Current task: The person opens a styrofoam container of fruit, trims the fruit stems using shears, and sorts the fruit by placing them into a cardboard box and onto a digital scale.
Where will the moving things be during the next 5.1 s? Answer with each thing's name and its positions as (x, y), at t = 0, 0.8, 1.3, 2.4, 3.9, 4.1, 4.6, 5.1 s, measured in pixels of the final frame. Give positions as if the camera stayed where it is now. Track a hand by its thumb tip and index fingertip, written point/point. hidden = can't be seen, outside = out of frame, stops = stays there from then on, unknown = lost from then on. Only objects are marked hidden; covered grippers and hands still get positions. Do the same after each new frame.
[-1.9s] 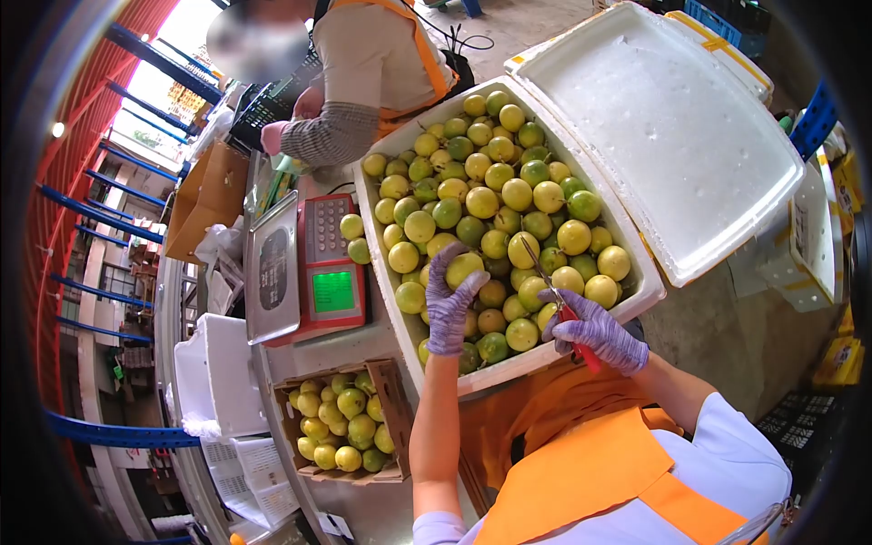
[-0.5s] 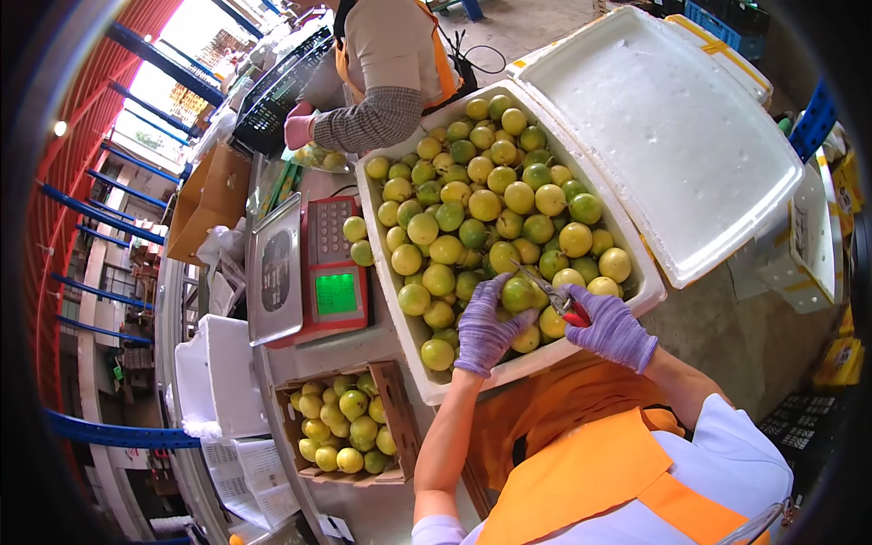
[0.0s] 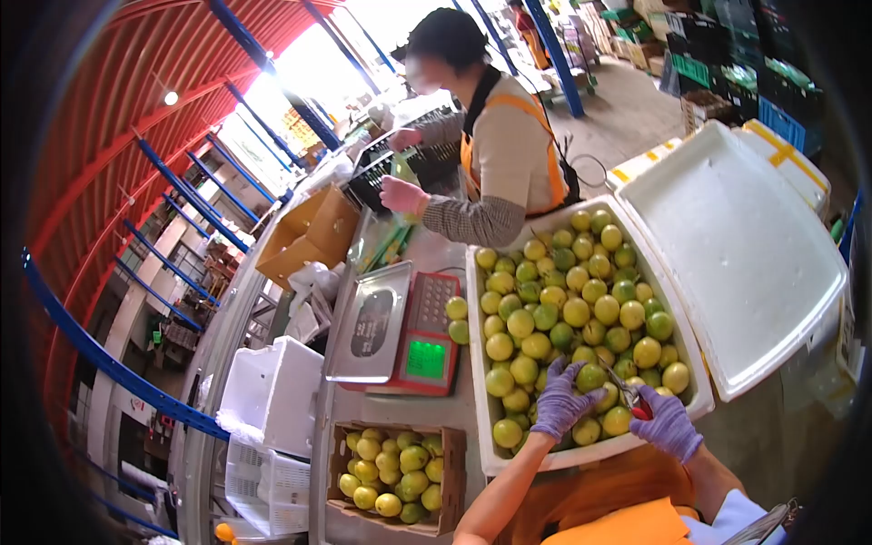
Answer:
red-handled shears: (631, 396) (628, 393) (646, 384) (634, 372) (612, 361) stops
pale yellow passion fruit: hidden (583, 357) (458, 346) (369, 365) stops
green passion fruit: (590, 377) (597, 389) (488, 372) (348, 342) stops
yellow passion fruit: hidden hidden hidden (528, 313) (386, 285) (383, 302) stops
left hand: (602, 391)/(578, 362) (592, 410)/(597, 373) (483, 382)/(476, 352) (542, 331)/(533, 312) (432, 330)/(415, 305) (476, 348)/(471, 319) (573, 412)/(585, 389) (581, 428)/(595, 406)
right hand: (633, 422)/(638, 393) (622, 424)/(634, 383) (627, 405)/(629, 377) (620, 399)/(624, 357) (691, 512)/(694, 498) (690, 519)/(694, 501) (686, 538)/(694, 515) (688, 537)/(694, 519)

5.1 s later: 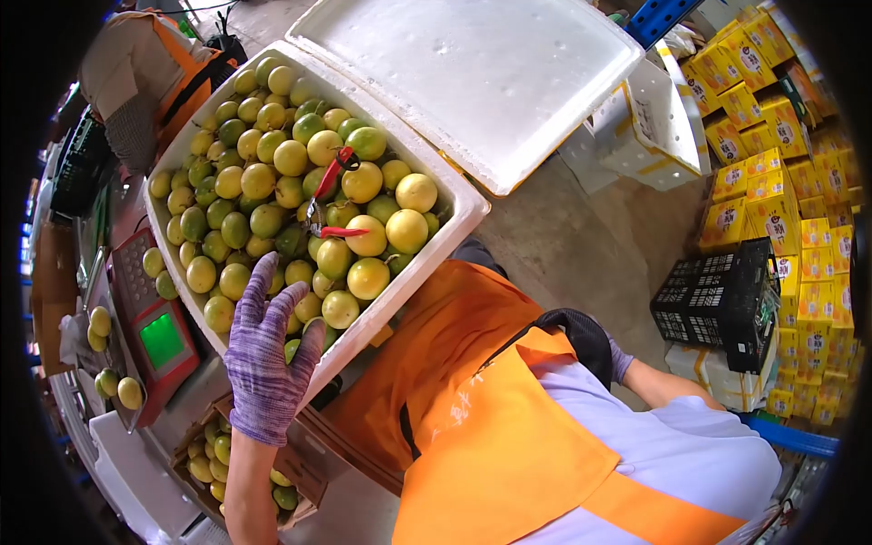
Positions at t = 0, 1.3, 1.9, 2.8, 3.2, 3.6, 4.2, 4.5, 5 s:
red-handled shears: (322, 213) (322, 213) (322, 213) (322, 213) (317, 221) (316, 224) (317, 199) (287, 205) (308, 208)
dark green passion fruit: hidden hidden hidden hidden hidden hidden (199, 289) (233, 288) (256, 298)
yellow-green passion fruit: hidden hidden hidden hidden hidden hidden (178, 258) (202, 257) (222, 270)
left hand: (307, 324)/(300, 289) (415, 383)/(412, 355) (402, 376)/(399, 350) (281, 228)/(251, 200) (231, 205)/(220, 201) (260, 239)/(234, 215) (164, 274)/(178, 250) (188, 274)/(198, 255) (199, 281)/(232, 256)
right hand: (562, 353)/(554, 332) (560, 353)/(557, 336) (563, 351)/(560, 335) (381, 239)/(369, 192) (363, 259)/(333, 191) (347, 258)/(315, 192) (336, 221)/(324, 177) (300, 232)/(281, 191) (312, 246)/(303, 202)

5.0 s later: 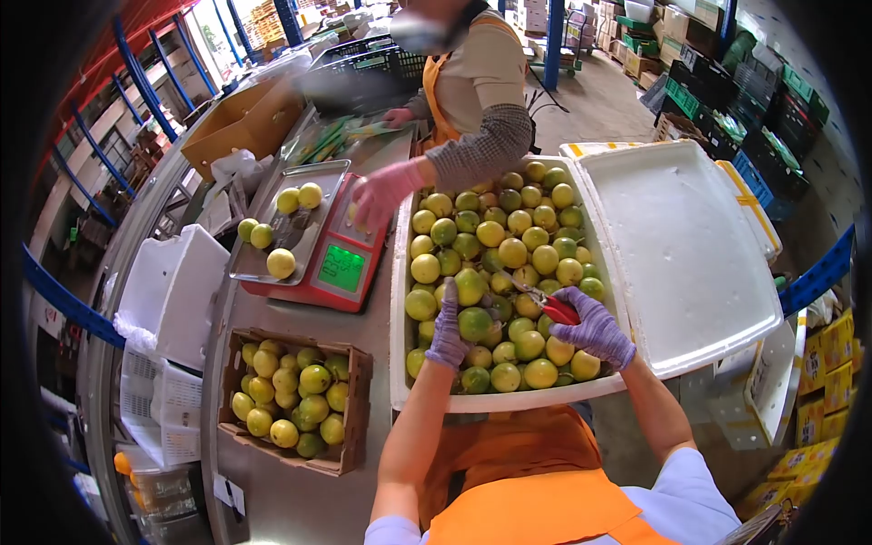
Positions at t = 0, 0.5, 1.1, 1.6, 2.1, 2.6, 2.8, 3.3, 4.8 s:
red-handled shears: (549, 304) (538, 320) (534, 338) (570, 333) (566, 338) (569, 339) (570, 342) (554, 334) (558, 344)
dark green passion fruit: (474, 324) (462, 317) (464, 312) (415, 289) hidden hidden hidden hidden hidden
yellow-green passion fruit: (467, 287) (447, 285) (444, 286) (399, 265) hidden hidden hidden hidden hidden
yellow passion fruit: hidden hidden hidden hidden hidden (493, 329) (502, 306) (490, 277) (452, 292)
green passion fruit: hidden hidden hidden hidden hidden hidden (485, 336) (488, 312) (487, 296)
left hand: (448, 278)/(480, 286) (426, 282)/(462, 287) (420, 285)/(458, 283) (372, 267)/(410, 254) (431, 310)/(424, 285) (501, 336)/(489, 308) (491, 292)/(503, 300) (479, 280)/(482, 272) (431, 290)/(473, 284)
right hand: (549, 331)/(555, 300) (543, 348)/(549, 312) (541, 365)/(545, 327) (562, 351)/(566, 328) (563, 367)/(569, 330) (563, 369)/(573, 333) (563, 370)/(572, 333) (553, 361)/(564, 325) (553, 370)/(560, 338)

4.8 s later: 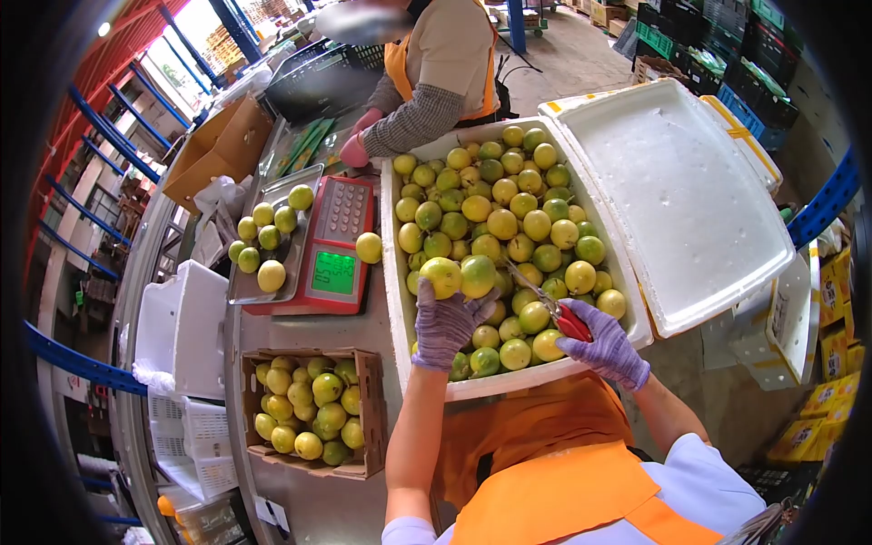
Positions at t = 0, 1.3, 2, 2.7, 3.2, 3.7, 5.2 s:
red-handled shears: (561, 313) (583, 304) (586, 308) (568, 313) (562, 315) (599, 296) (597, 299)
yellow-green passion fruit: hidden hidden (514, 298) (454, 279) (462, 279) hidden hidden
left hand: (417, 280)/(461, 266) (519, 305)/(508, 265) (514, 314)/(505, 287) (435, 281)/(467, 269) (438, 285)/(473, 281) (574, 329)/(551, 300) (498, 315)/(496, 296)
right hand: (557, 343)/(561, 307) (576, 335)/(581, 297) (581, 343)/(588, 305) (577, 346)/(585, 304) (569, 340)/(575, 305) (597, 326)/(610, 286) (610, 327)/(616, 299)

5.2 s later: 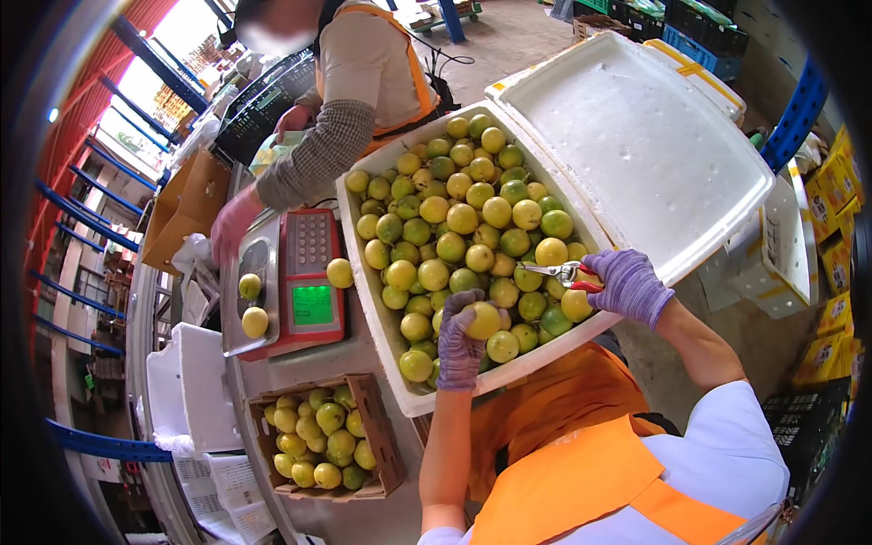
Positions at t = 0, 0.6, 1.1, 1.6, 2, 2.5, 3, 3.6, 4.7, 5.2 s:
red-handled shears: (571, 274) (590, 269) (579, 282) (580, 242) (579, 234) (559, 282) (571, 278) (577, 271) (585, 272) (584, 273)
yellow passion fruit: (480, 320) (473, 335) (473, 332) (377, 328) (282, 337) (218, 340) stops
yellow-green passion fruit: hidden (464, 291) (452, 293) (353, 277) (251, 301) (235, 248) stops
bright yellow passion fruit: (550, 252) (550, 252) (497, 281) (386, 282) (283, 301) (220, 313) stops
light green passion fruit: hidden hidden hidden hidden hidden (483, 280) (452, 299) hidden hidden (229, 330)
dark green passion fruit: hidden hidden hidden hidden hidden hidden hidden hidden (246, 293) (230, 276)
yellow passion fruit: (341, 272) (341, 272) (341, 272) (341, 272) (341, 272) (341, 272) (341, 272) (341, 272) (341, 272) (316, 268)
left hand: (470, 314)/(465, 295) (444, 298)/(475, 293) (429, 298)/(470, 281) (347, 294)/(354, 279) (260, 300)/(235, 297) (447, 280)/(463, 272) (447, 290)/(449, 280) (472, 289)/(446, 262) (273, 293)/(244, 279) (324, 277)/(305, 257)
right hand: (590, 300)/(591, 269) (620, 293)/(611, 253) (590, 306)/(584, 286) (599, 270)/(601, 239) (600, 255)/(599, 225) (577, 303)/(562, 287) (576, 306)/(573, 281) (578, 291)/(572, 273) (584, 291)/(581, 267) (583, 292)/(578, 266)

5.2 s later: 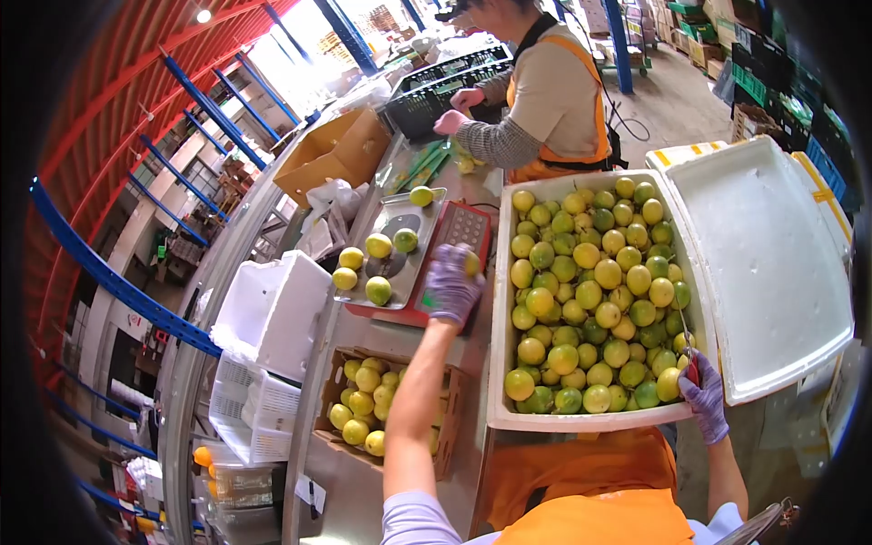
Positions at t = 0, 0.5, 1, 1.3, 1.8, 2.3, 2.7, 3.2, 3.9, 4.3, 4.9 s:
red-handled shears: (689, 362) (690, 364) (690, 366) (690, 366) (690, 365) (690, 365) (697, 368) (621, 351) (619, 366) (621, 357) (639, 350)
yellow passion fruit: (469, 263) (541, 299) hidden hidden hidden hidden hidden hidden hidden hidden hidden
yellow-green passion fruit: hidden hidden (420, 265) (389, 281) stops
yellow passion fruit: hidden hidden hidden hidden hidden hidden (557, 312) (566, 349) (552, 312) (541, 313) (541, 283)
green passion fruit: hidden hidden hidden hidden hidden hidden hidden (561, 310) (570, 331) (565, 320) hidden
left hand: (473, 275)/(464, 250) (534, 302)/(528, 274) (441, 257)/(420, 242) (472, 280)/(454, 254) (564, 284)/(551, 245) (558, 311)/(555, 306) (557, 317)/(555, 300) (539, 307)/(573, 309) (549, 323)/(558, 311) (542, 315)/(553, 308) (572, 307)/(551, 286)
right hand: (683, 378)/(686, 354) (682, 380)/(685, 354) (681, 381)/(687, 352) (679, 380)/(686, 352) (678, 381)/(685, 351) (678, 382)/(686, 353) (682, 386)/(692, 350) (623, 384)/(639, 340) (630, 391)/(635, 352) (628, 388)/(638, 345) (640, 376)/(648, 346)

